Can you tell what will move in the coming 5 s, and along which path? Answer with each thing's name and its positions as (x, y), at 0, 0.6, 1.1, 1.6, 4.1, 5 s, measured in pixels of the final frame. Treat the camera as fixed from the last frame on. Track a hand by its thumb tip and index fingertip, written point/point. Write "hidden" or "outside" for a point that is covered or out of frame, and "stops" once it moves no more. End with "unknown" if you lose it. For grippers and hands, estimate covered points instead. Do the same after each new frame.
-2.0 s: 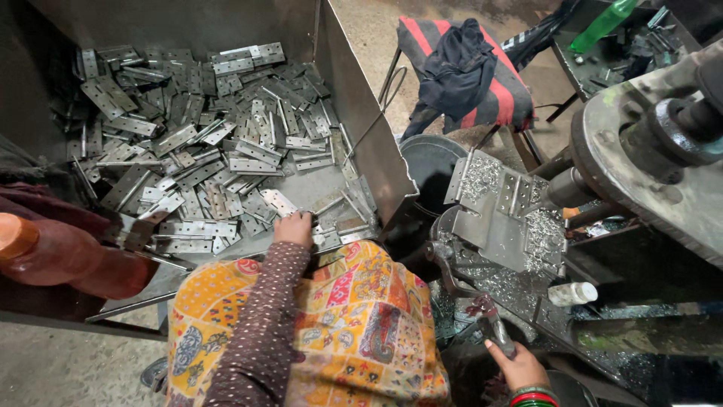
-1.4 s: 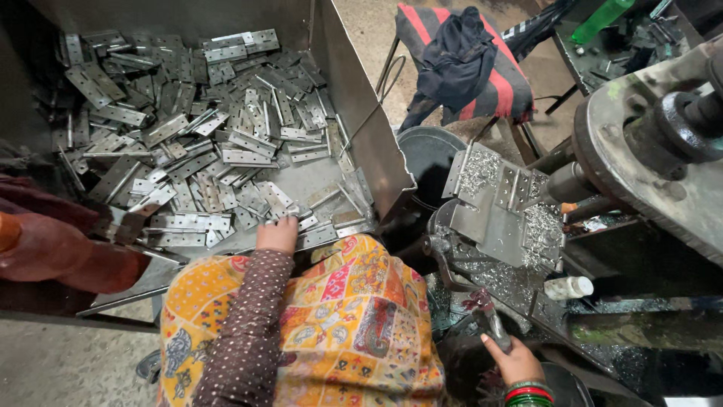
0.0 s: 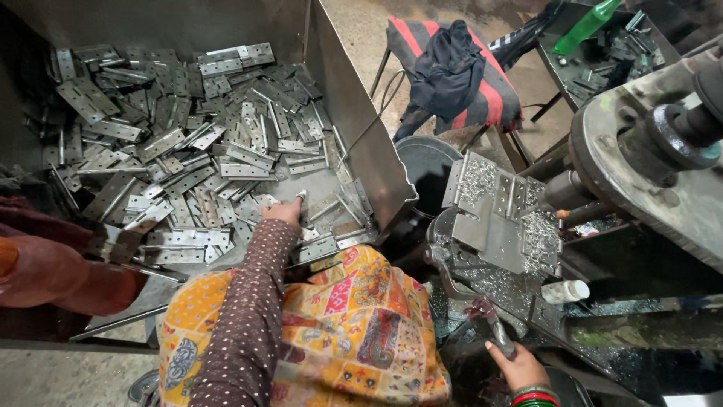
bent metal drill press lever: (485, 310) (482, 308) (483, 307) hidden (492, 329) (496, 339)
steel hinge with holes: hidden hidden hidden hidden (330, 244) (522, 250)
left hand: (297, 228)/(299, 202) (255, 206)/(263, 197) (246, 214)/(254, 208) (299, 251)/(314, 239) (322, 274)/(317, 256) (510, 285)/(503, 272)
right hand: (489, 344)/(501, 351) (488, 344)/(501, 355) (488, 342)/(503, 349) (463, 354)/(490, 355) (490, 364)/(507, 368) (495, 368)/(517, 375)

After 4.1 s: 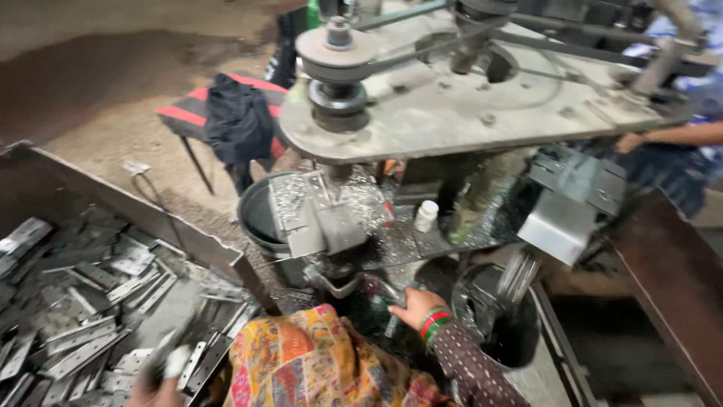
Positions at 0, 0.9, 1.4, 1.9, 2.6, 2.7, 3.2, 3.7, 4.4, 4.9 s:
bent metal drill press lever: (377, 284) (383, 289) hidden hidden (392, 285) (386, 293) (386, 285) (387, 283) (382, 291) hidden
steel hinge with holes: (177, 343) (327, 221) (336, 221) (336, 221) (328, 211) (327, 211) (325, 205) (324, 198) (314, 188) hidden
left hand: (199, 369)/(183, 359) (345, 249)/(338, 243) (378, 306)/(377, 288) (375, 296)/(371, 270) (346, 241)/(340, 229) (345, 241)/(340, 230) (343, 233)/(337, 226) (337, 222)/(334, 216) (328, 215)/(326, 208) (372, 264)/(370, 260)
right hand: (391, 311)/(408, 300) (393, 310)/(415, 300) (406, 283)/(399, 265) (403, 267)/(402, 258) (400, 306)/(412, 292) (399, 320)/(411, 308) (399, 317)/(419, 308) (401, 311)/(419, 303) (390, 315)/(407, 309) (382, 308)/(403, 308)

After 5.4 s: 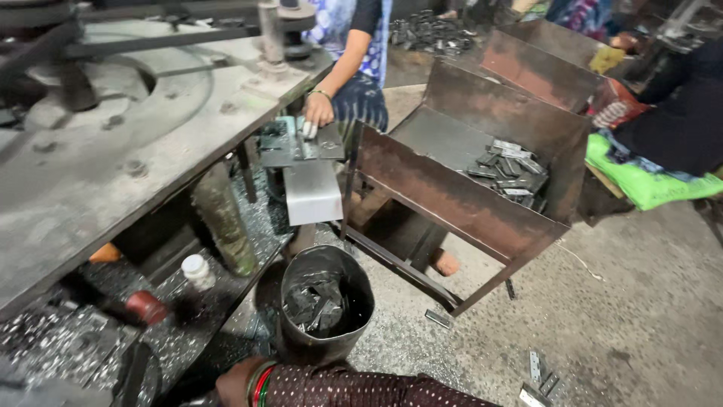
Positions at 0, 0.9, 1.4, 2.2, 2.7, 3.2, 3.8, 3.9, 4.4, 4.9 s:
bent metal drill press lever: hidden (185, 404) hidden hidden (218, 395) (219, 388) (226, 388) (225, 384) (218, 364) (210, 376)
steel hinge with holes: hidden (52, 397) (47, 392) (36, 384) (41, 382) (24, 369) (35, 387) outside outside outside
left hand: (261, 374)/(259, 382) outside unknown
right hand: outside/(243, 390) outside/(248, 390) outside/(260, 390) outside/(244, 390) outside/(254, 384) (243, 406)/(254, 381) (247, 402)/(257, 371) (244, 401)/(259, 371) (257, 367)/(245, 359) (262, 374)/(244, 383)

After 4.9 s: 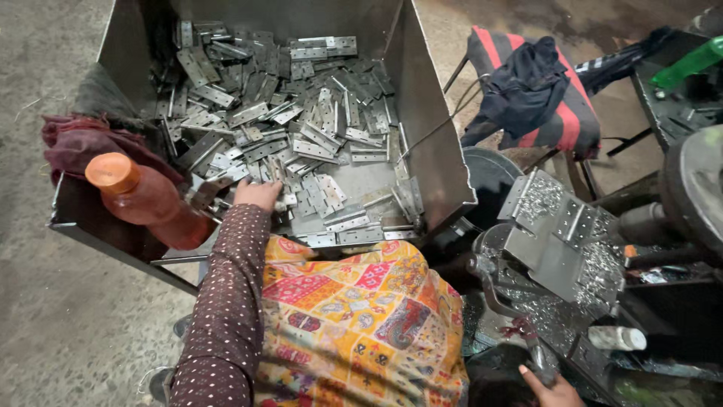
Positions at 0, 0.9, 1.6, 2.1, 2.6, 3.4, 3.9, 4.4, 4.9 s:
bent metal drill press lever: (524, 329) (521, 322) (525, 328) (510, 343) (515, 334) (506, 338) (506, 341) (514, 335) (519, 330)
steel hinge with holes: hidden (503, 222) (558, 250) (562, 242) (566, 240) (565, 240) (568, 234) (565, 224) (569, 222)
left hand: (272, 192)/(277, 188) (474, 234)/(499, 220) (540, 296)/(547, 278) (548, 274)/(550, 264) (558, 281)/(550, 268) (554, 273)/(555, 257) (554, 267)/(551, 257) (554, 254)/(555, 247) (554, 254)/(553, 248)
right hand: (525, 379)/(514, 358) (518, 362)/(532, 371) (517, 364)/(535, 376) (502, 366)/(511, 373) (507, 364)/(520, 372) (497, 360)/(507, 369) (499, 364)/(505, 373) (504, 366)/(517, 375) (513, 366)/(527, 376)

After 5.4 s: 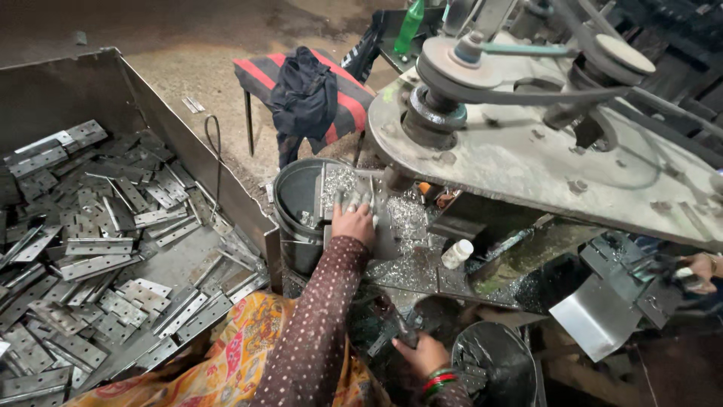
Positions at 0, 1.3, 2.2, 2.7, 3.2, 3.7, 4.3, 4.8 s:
steel hinge with holes: (364, 194) (371, 230) (366, 217) (369, 214) (370, 208) (368, 195) (371, 192) (233, 260)
left hand: (372, 224)/(371, 216) (373, 270)/(370, 254) (375, 239)/(370, 229) (376, 240)/(372, 230) (379, 240)/(376, 232) (376, 229)/(372, 219) (375, 225)/(373, 217) (232, 299)/(234, 286)
right hand: (396, 340)/(409, 340) (401, 332)/(417, 330) (396, 334)/(412, 331) (397, 337)/(413, 335) (396, 337)/(409, 336) (395, 338)/(412, 332) (392, 341)/(409, 339) (414, 333)/(433, 329)

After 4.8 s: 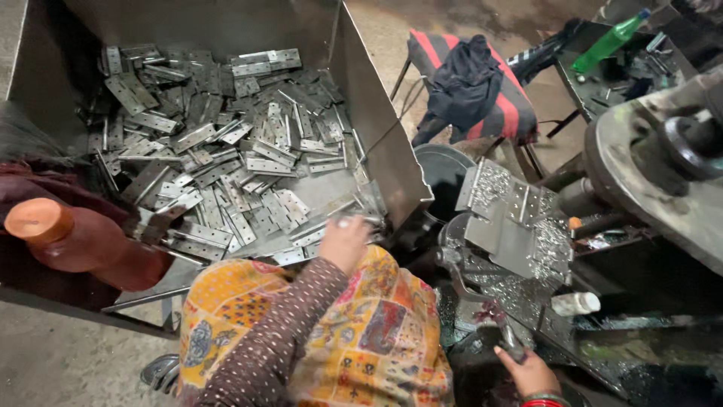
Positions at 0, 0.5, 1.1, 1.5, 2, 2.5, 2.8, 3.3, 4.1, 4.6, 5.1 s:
bent metal drill press lever: (493, 312) (505, 319) (504, 316) (504, 315) (500, 314) (500, 313) (500, 313) (502, 310) (498, 309) (494, 308) (495, 314)
steel hinge with holes: hidden hidden hidden hidden hidden (306, 223) (309, 218) (316, 224) (318, 219) (441, 249) (510, 229)
left hand: (359, 240)/(363, 230) (284, 205)/(295, 194) (290, 209)/(295, 190) (289, 210)/(288, 190) (288, 217)/(297, 200) (296, 224)/(306, 209) (300, 224)/(310, 208) (304, 225)/(310, 220) (308, 224)/(315, 215) (420, 267)/(434, 253) (513, 278)/(515, 262)

